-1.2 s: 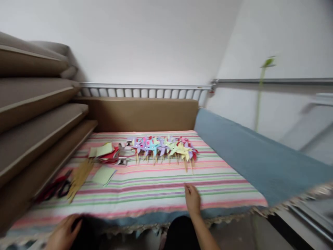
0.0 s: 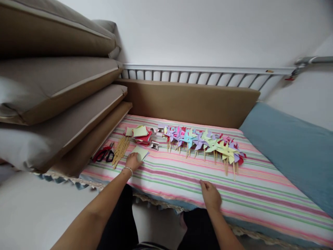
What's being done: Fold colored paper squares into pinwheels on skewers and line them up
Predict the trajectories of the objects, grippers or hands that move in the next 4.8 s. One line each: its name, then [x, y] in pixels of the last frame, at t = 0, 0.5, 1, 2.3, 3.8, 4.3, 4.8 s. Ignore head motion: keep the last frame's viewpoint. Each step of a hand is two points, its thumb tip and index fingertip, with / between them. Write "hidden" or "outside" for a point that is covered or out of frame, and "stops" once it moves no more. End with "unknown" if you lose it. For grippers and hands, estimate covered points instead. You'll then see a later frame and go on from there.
light green pinwheel paper: [140, 153] [140, 152] hidden [165, 173] [164, 190] [166, 194] [170, 199]
right hand: [202, 181]/[201, 183] [202, 181]/[201, 183] [202, 181]/[201, 183] [175, 180]/[179, 169] [179, 217]/[168, 210] [177, 225]/[170, 223] [173, 215]/[170, 217]

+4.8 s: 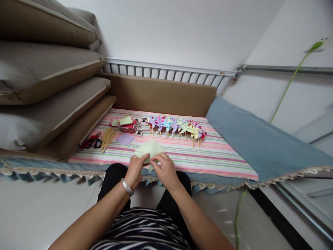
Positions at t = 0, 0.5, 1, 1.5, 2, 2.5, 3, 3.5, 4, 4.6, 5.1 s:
light green pinwheel paper: [150, 151] [150, 152] [150, 152] [149, 154] [151, 156] [146, 154] [151, 156] [152, 159] [154, 158] [160, 168] [159, 155]
left hand: [151, 154]/[150, 152] [152, 155]/[152, 152] [153, 155]/[155, 154] [152, 156]/[151, 150] [152, 158]/[151, 154] [147, 156]/[147, 154] [151, 160]/[151, 158] [154, 163]/[155, 159] [156, 165]/[157, 160] [155, 170]/[160, 169] [152, 154]/[152, 149]
right hand: [152, 161]/[150, 162] [155, 156]/[154, 157] [155, 155]/[155, 156] [157, 154]/[156, 152] [153, 156]/[153, 146] [162, 168]/[155, 161] [157, 163]/[155, 163] [156, 163]/[155, 162] [157, 162]/[159, 148] [160, 168]/[159, 164] [160, 155]/[158, 153]

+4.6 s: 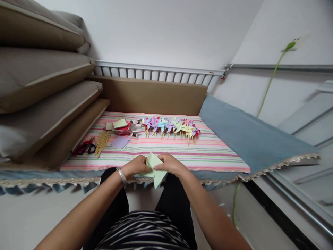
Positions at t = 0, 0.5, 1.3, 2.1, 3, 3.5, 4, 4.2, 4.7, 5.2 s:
light green pinwheel paper: [155, 169] [154, 156] [145, 157] [148, 162] [151, 166] [150, 165] [148, 163] [142, 159] [143, 159] [147, 164]
left hand: [150, 171]/[155, 170] [146, 155]/[146, 151] [143, 156]/[143, 154] [149, 162]/[146, 163] [148, 167]/[146, 167] [150, 162]/[150, 157] [147, 160]/[146, 159] [142, 158]/[142, 158] [143, 159]/[143, 158] [148, 163]/[148, 162]
right hand: [155, 169]/[154, 165] [154, 156]/[152, 154] [156, 167]/[153, 157] [152, 162]/[150, 163] [152, 166]/[149, 155] [151, 162]/[152, 155] [151, 160]/[152, 155] [156, 166]/[154, 159] [151, 169]/[148, 168] [151, 164]/[149, 165]

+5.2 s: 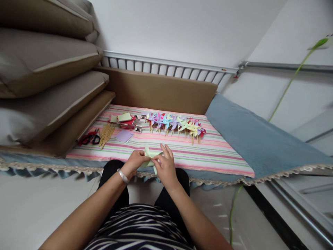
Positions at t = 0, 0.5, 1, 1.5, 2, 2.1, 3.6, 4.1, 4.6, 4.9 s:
light green pinwheel paper: [151, 159] [150, 158] [149, 158] [144, 156] [139, 150] [139, 148] [129, 117] [128, 118] [131, 119] [131, 119]
small metal thumbtack: hidden hidden hidden hidden hidden hidden hidden [143, 130] [141, 139] [140, 140]
left hand: [152, 158]/[152, 157] [152, 158]/[153, 157] [152, 159]/[150, 159] [143, 155]/[143, 155] [139, 150]/[139, 150] [139, 149]/[140, 148] [129, 118]/[128, 118] [129, 119]/[128, 118] [131, 119]/[130, 120] [131, 120]/[130, 120]
right hand: [155, 159]/[152, 160] [154, 158]/[153, 159] [154, 158]/[152, 159] [150, 154]/[152, 149] [139, 148]/[143, 143] [137, 147]/[143, 141] [135, 127]/[136, 128] [143, 130]/[143, 132] [145, 138]/[144, 138] [141, 140]/[140, 139]

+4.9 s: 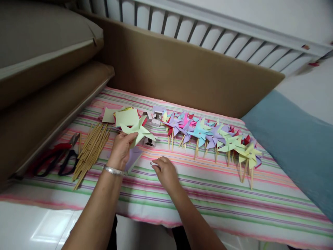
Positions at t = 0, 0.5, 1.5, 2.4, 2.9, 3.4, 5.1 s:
light green pinwheel paper: [139, 130] [145, 134] [148, 138] [162, 147] [162, 147] [164, 149] [161, 146]
small metal thumbtack: [151, 164] [152, 163] [159, 159] hidden hidden hidden [167, 142]
left hand: [140, 132]/[138, 130] [148, 136]/[145, 133] [151, 139]/[148, 138] [166, 150]/[165, 146] [166, 150]/[166, 146] [169, 153]/[168, 148] [163, 147]/[162, 144]
right hand: [154, 166]/[151, 162] [154, 163]/[151, 166] [162, 159]/[159, 162] [166, 151]/[165, 153] [166, 152]/[165, 152] [168, 152]/[168, 153] [174, 147]/[175, 141]

